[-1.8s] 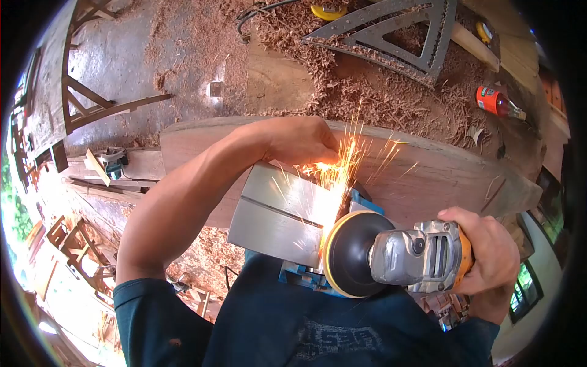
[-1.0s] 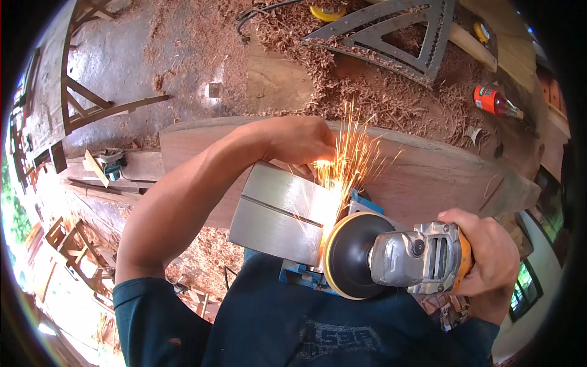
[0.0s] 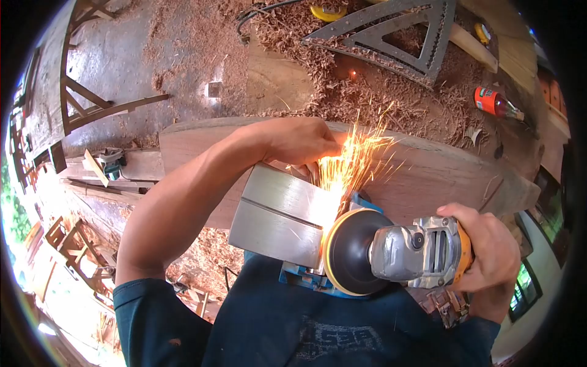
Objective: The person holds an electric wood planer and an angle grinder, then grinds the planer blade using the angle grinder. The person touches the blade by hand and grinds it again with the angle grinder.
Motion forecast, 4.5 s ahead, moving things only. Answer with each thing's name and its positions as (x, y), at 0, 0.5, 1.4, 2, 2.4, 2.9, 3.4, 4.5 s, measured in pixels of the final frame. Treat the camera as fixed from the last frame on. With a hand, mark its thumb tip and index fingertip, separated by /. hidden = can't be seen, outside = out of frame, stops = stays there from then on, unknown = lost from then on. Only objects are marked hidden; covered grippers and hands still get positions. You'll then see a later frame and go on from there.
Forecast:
blue electric wood planer: (315, 235) (318, 234) (337, 234) (332, 231) (331, 231) (332, 231) (329, 232) (324, 231)
orange angle grinder with sanding disc: (417, 252) (418, 237) (435, 206) (422, 195) (421, 192) (421, 198) (420, 196) (420, 218)
left hand: (347, 152)/(326, 160) (353, 132)/(330, 150) (354, 150)/(334, 168) (351, 124)/(335, 163) (356, 121)/(335, 158) (356, 120)/(334, 150) (356, 123)/(337, 155) (354, 122)/(332, 158)
right hand: (435, 276)/(444, 208) (443, 262)/(444, 193) (448, 239)/(456, 176) (443, 232)/(440, 162) (441, 228)/(438, 157) (444, 234)/(439, 164) (442, 230)/(439, 159) (443, 256)/(442, 183)

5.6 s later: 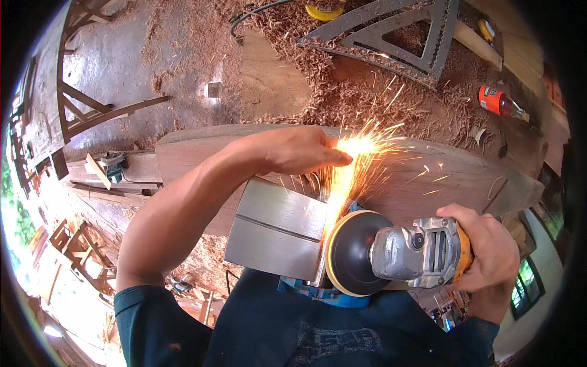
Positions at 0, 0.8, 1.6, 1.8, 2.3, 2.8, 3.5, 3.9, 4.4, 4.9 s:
blue electric wood planer: (316, 244) (315, 243) (313, 245) (315, 245) (332, 244) (332, 244) (332, 244) (332, 244) (336, 245) (348, 244)
orange angle grinder with sanding disc: (418, 252) (415, 266) (411, 279) (413, 282) (486, 197) (481, 200) (492, 223) (490, 217) (464, 209) (467, 195)
left hand: (352, 162)/(329, 163) (338, 179)/(319, 183) (337, 177)/(324, 183) (341, 171)/(327, 177) (439, 322)/(460, 298) (440, 310)/(452, 290) (453, 297)/(458, 246) (452, 280)/(451, 234) (306, 317)/(287, 299) (352, 304)/(295, 258)
right hand: (434, 281)/(443, 210) (433, 289)/(443, 221) (428, 301)/(442, 235) (430, 303)/(444, 238) (480, 225)/(484, 184) (491, 198)/(472, 190) (497, 232)/(479, 199) (477, 235)/(471, 215) (452, 219)/(463, 194) (454, 209)/(468, 194)

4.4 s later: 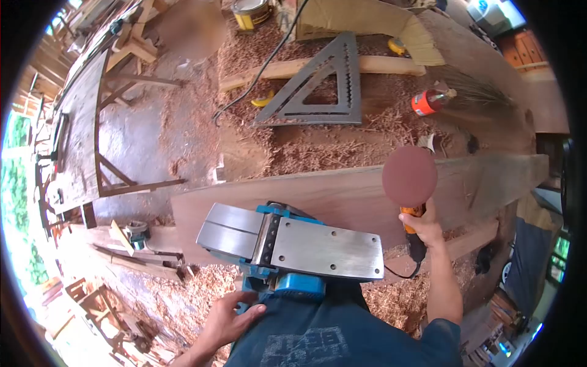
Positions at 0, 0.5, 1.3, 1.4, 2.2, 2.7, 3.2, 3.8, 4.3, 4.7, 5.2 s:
blue electric wood planer: (283, 248) (283, 239) (284, 216) (284, 216) (281, 215) stops
orange angle grinder with sanding disc: (413, 204) (413, 191) stops
left hand: (264, 308)/(254, 299) (282, 275)/(248, 252) (268, 241)/(228, 213) (269, 230)/(239, 207) (267, 227)/(237, 205) (256, 223)/(236, 207) stops
right hand: (403, 217)/(409, 193) (406, 209)/(416, 190) (397, 243)/(421, 220) (368, 243)/(377, 220) (308, 201)/(307, 184) (307, 202)/(306, 184) (305, 206)/(305, 190) (306, 206)/(303, 184) (300, 217)/(297, 192) (300, 213)/(297, 190) (301, 212)/(301, 189)

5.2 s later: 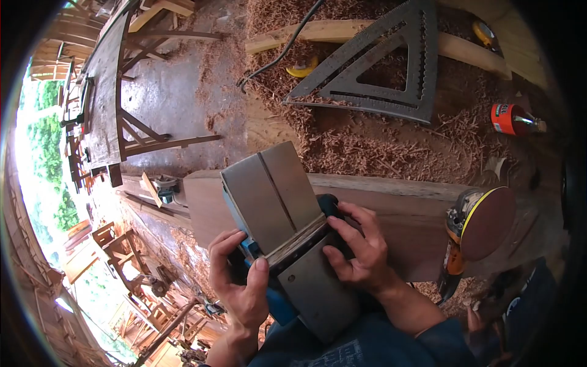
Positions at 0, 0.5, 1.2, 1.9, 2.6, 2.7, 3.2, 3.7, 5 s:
blue electric wood planer: (295, 248) (293, 246) (291, 241) (294, 245) (299, 245) (302, 246) (306, 249) (296, 238) (306, 261)
right hand: (325, 247)/(332, 219) (306, 279)/(306, 246) (296, 297)/(294, 260) (317, 269)/(330, 228) (318, 261)/(331, 222) (319, 261)/(331, 221) (317, 260)/(327, 224) (313, 327)/(346, 260) (450, 259)/(453, 244)

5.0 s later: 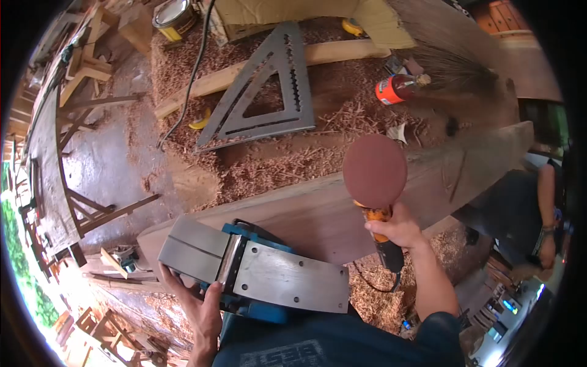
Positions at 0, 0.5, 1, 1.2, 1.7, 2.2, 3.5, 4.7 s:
orange angle grinder with sanding disc: (378, 204) (361, 226) (372, 216) (366, 212) (367, 202) (346, 217) (304, 233) (308, 232)
left hand: (215, 286)/(160, 259) (282, 305)/(275, 278) (363, 332)/(356, 268) (354, 332)/(342, 272) (344, 324)/(342, 275) (242, 212)/(237, 217) (240, 218)/(238, 223) (242, 219)/(239, 224)
right hand: (369, 226)/(370, 214) (352, 247)/(361, 220) (400, 233)/(356, 218) (390, 220)/(353, 208) (375, 212)/(352, 209) (358, 250)/(362, 185) (323, 261)/(313, 200) (329, 258)/(315, 199)

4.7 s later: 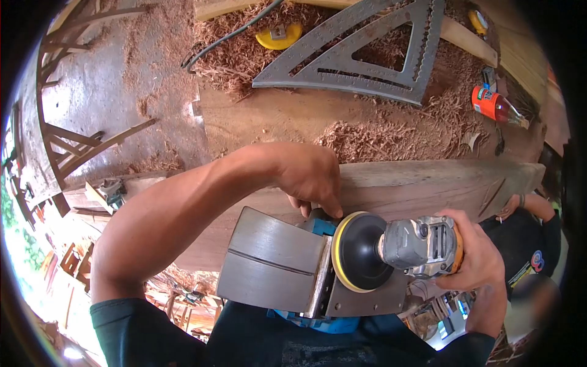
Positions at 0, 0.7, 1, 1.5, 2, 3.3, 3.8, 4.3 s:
left hand: (340, 215)/(324, 215) (351, 178)/(324, 197) (353, 178)/(325, 199) (355, 179)/(330, 199) (355, 179)/(328, 198) (355, 179)/(326, 210) (355, 181)/(326, 198) (355, 182)/(321, 204)

